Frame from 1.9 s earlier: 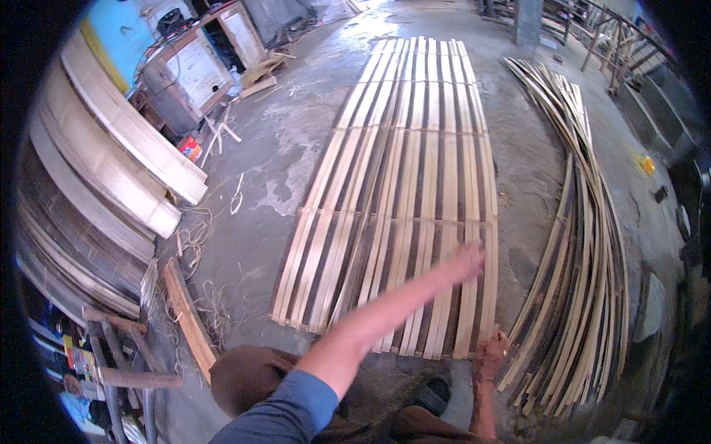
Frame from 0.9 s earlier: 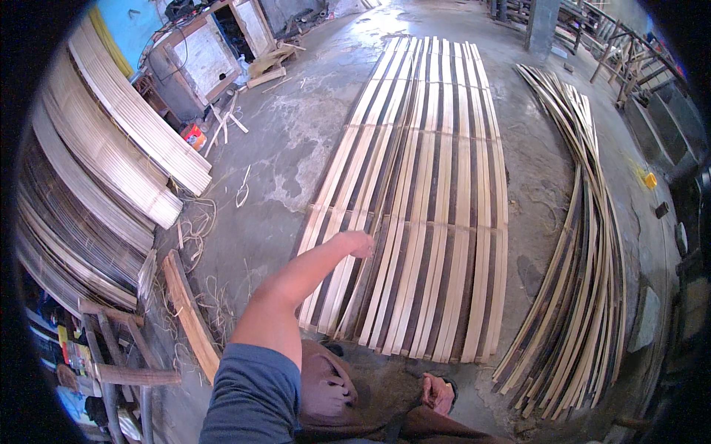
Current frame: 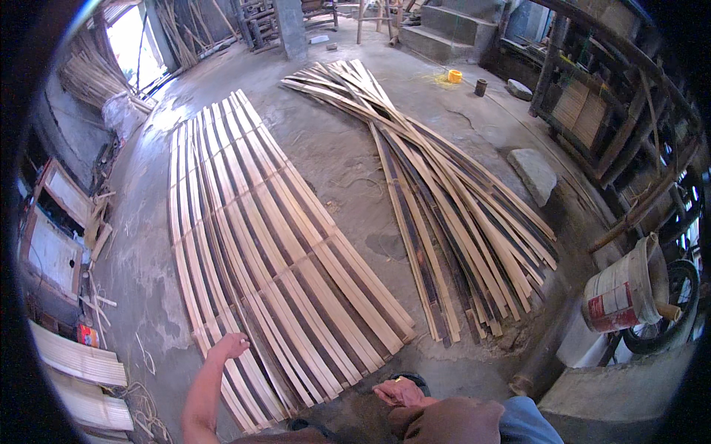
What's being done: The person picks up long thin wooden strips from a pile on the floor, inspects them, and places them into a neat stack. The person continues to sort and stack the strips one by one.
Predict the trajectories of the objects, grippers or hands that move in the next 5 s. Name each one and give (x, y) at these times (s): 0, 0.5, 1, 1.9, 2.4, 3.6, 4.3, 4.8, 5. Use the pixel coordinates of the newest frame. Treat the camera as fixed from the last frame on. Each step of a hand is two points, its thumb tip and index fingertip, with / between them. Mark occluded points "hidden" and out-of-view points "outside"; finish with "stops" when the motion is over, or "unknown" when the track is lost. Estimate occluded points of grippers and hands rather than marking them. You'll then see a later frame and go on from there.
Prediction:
dark bamboo strip: (172, 255) (172, 255) (172, 255) (172, 255) (168, 306) (307, 181) (329, 215) (342, 227) (339, 227)
left hand: (247, 345)/(245, 338) (253, 335)/(249, 333) (247, 346)/(245, 341) (223, 386)/(218, 387) (224, 389)/(219, 392) (353, 325)/(343, 310) (328, 382)/(331, 379) (327, 390)/(329, 388) (304, 393)/(305, 390)
right hand: (379, 394)/(381, 393) (388, 386)/(388, 389) (503, 271)/(513, 262) (461, 293)/(466, 280) (419, 314)/(418, 300) (383, 297)/(383, 276) (390, 288)/(388, 274) (394, 290)/(393, 277) (395, 291)/(392, 276)

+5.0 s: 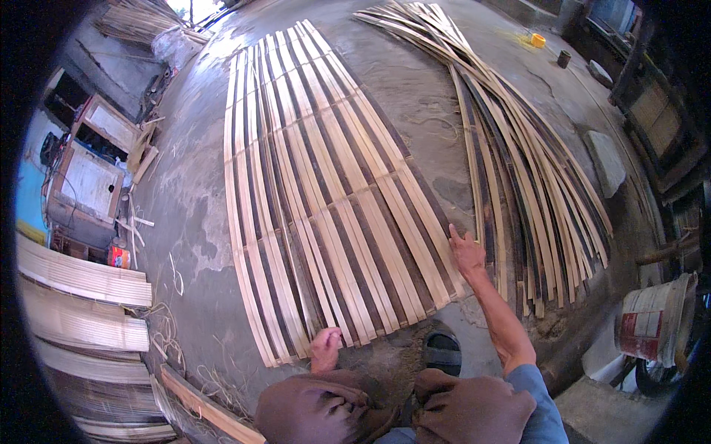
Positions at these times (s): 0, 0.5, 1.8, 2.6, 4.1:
dark bamboo strip: (408, 163) (400, 163) (391, 146) stops
pale bamboo strip: (233, 202) (233, 202) (237, 173) (405, 120) (417, 158)
left hand: (335, 333)/(337, 330) (290, 336)/(292, 333) (284, 284)/(293, 287) (391, 299)/(393, 292) (347, 356)/(348, 350)
right hand: (452, 243)/(452, 227) (454, 245)/(452, 229) (374, 293)/(365, 280) (460, 236)/(464, 219) (461, 244)/(464, 230)

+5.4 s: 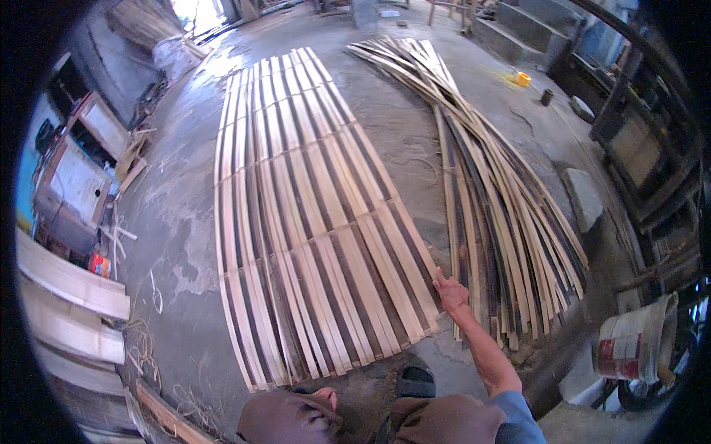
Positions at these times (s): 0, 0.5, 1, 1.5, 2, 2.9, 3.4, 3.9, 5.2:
pale bamboo strip: (393, 191) (378, 168) (378, 169) (389, 184) (389, 181) (393, 194) (369, 185) stops
pale bamboo strip: (217, 233) (217, 233) (217, 233) (217, 233) (217, 233) (215, 232) (172, 202) (308, 165) (403, 198)
left hand: (316, 384)/(316, 379) (334, 407)/(333, 401) (336, 409)/(336, 403) (321, 399)/(321, 392) (318, 396)/(318, 389) (237, 349)/(228, 342) (210, 327)/(224, 329) (353, 291)/(353, 284) (324, 386)/(324, 382)
right hand: (436, 284)/(440, 270) (439, 282)/(444, 267) (442, 282)/(444, 267) (440, 283)/(443, 269) (440, 284)/(443, 271) (436, 285)/(440, 271) (386, 299)/(387, 285) (375, 309)/(378, 286) (444, 278)/(448, 265)

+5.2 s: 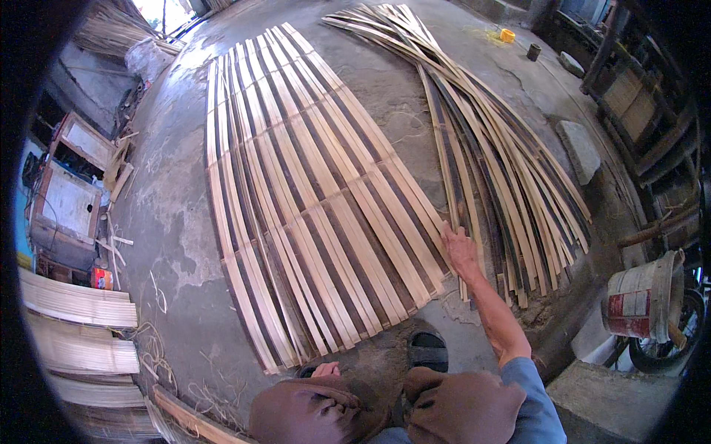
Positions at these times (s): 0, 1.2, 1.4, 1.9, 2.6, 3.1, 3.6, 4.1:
pale bamboo strip: (392, 158) (377, 141) stops
left hand: (334, 362)/(334, 358) (357, 382)/(364, 372) (387, 414)/(396, 404) (411, 396)/(420, 388) (245, 319)/(237, 317) (249, 324)/(242, 322) (249, 326)/(240, 325) (268, 312)/(242, 309)
right hand: (444, 237)/(447, 223) (380, 256)/(379, 243) (373, 280)/(367, 273) (397, 360)/(392, 358) (442, 345)/(439, 343) (434, 346)/(433, 345) (429, 340)/(426, 336) (429, 340)/(428, 341)

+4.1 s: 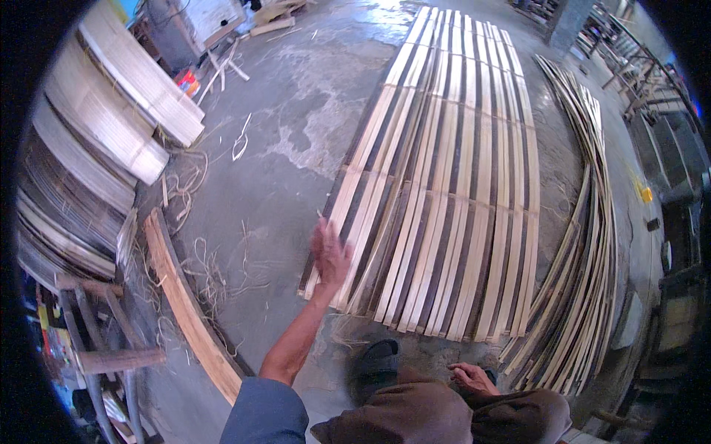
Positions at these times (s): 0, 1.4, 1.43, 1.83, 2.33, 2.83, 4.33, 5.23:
pale bamboo strip: (532, 178) (532, 178) (532, 178) (532, 178) (532, 178) (532, 178) (539, 203) (527, 202)
pale bamboo strip: (538, 178) (538, 178) (538, 178) (538, 178) (538, 178) (538, 178) (546, 204) (534, 204)
left hand: (349, 244)/(331, 222) (366, 266)/(362, 246) (366, 265)/(361, 244) (361, 262)/(354, 240) (386, 343)/(391, 328) (395, 358)/(399, 346) stops
right hand: (456, 369)/(450, 369) (436, 364)/(430, 361) (438, 360)/(433, 357) (509, 312)/(511, 308) (509, 309)/(526, 296) (509, 309)/(526, 296) (523, 303)/(520, 305) (511, 304)/(513, 304)

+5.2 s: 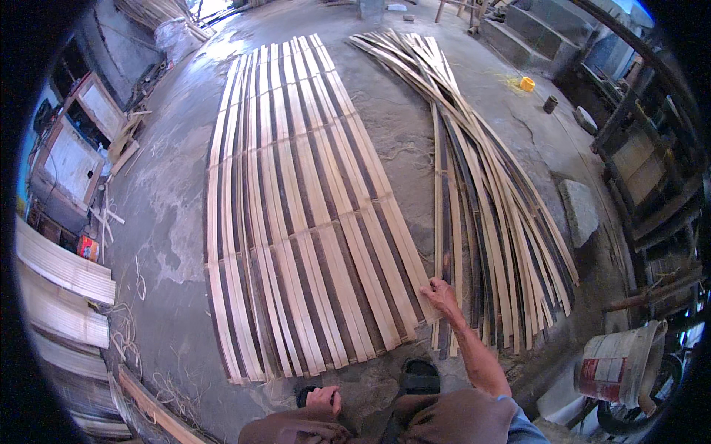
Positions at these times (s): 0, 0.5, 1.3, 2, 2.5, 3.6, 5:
right hand: (421, 289)/(426, 285) (416, 289)/(422, 286) (418, 285)/(421, 285) (419, 285)/(422, 278) (431, 291)/(431, 286) (523, 265)/(530, 261) (423, 286)/(429, 273)

